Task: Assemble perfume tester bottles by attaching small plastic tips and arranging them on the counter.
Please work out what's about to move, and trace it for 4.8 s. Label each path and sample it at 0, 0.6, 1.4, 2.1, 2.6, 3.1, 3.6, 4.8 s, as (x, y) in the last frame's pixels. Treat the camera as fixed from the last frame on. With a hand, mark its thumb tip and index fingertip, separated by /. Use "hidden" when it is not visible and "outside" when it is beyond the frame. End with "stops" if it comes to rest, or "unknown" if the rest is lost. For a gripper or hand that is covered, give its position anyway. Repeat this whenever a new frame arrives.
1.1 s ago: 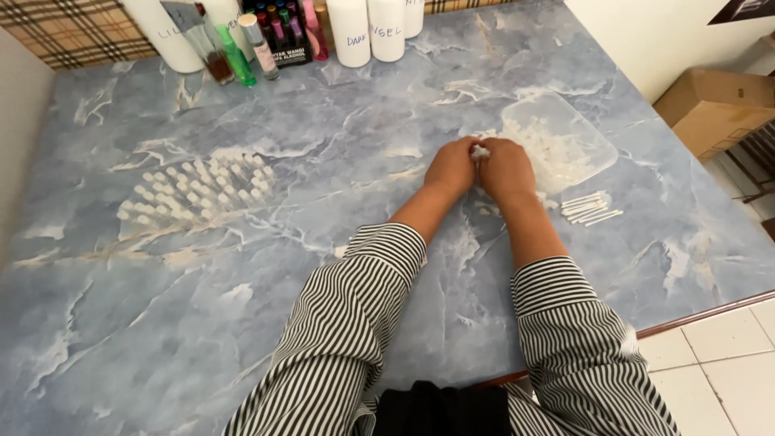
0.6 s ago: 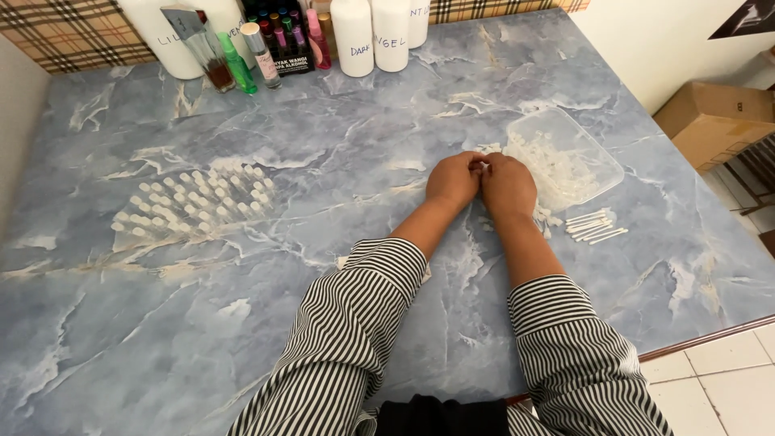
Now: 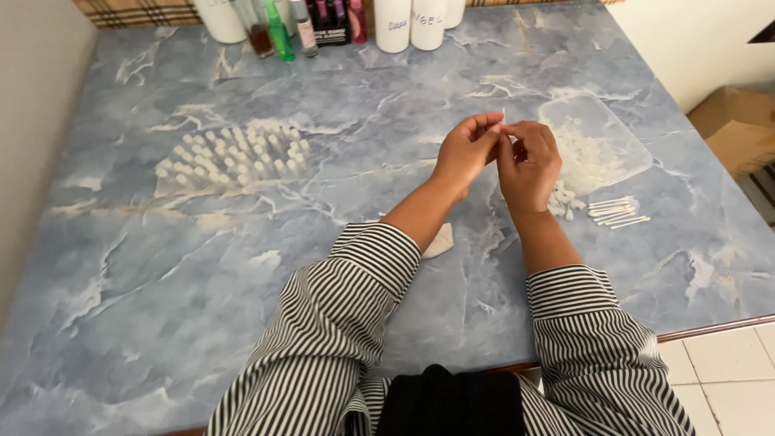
white plastic spray tip with thin tube: (501, 122) (391, 196) (369, 202) (353, 195) (356, 198) (358, 198) (355, 197) (370, 204)
white cotton swab: hidden hidden (382, 211) (384, 225) (385, 234) (383, 235) (383, 205) (392, 212)
left hand: (498, 126)/(502, 116) (394, 196)/(400, 185) (368, 205)/(366, 191) (353, 196)/(350, 187) (355, 199)/(352, 190) (356, 199)/(353, 190) (353, 198)/(350, 193) (366, 205)/(363, 199)
right hand: (504, 129)/(504, 128) (397, 202)/(394, 197) (381, 210)/(378, 207) (391, 223)/(391, 217) (392, 237)/(392, 234) (388, 237)/(388, 232) (385, 205)/(389, 203) (384, 207)/(388, 172)

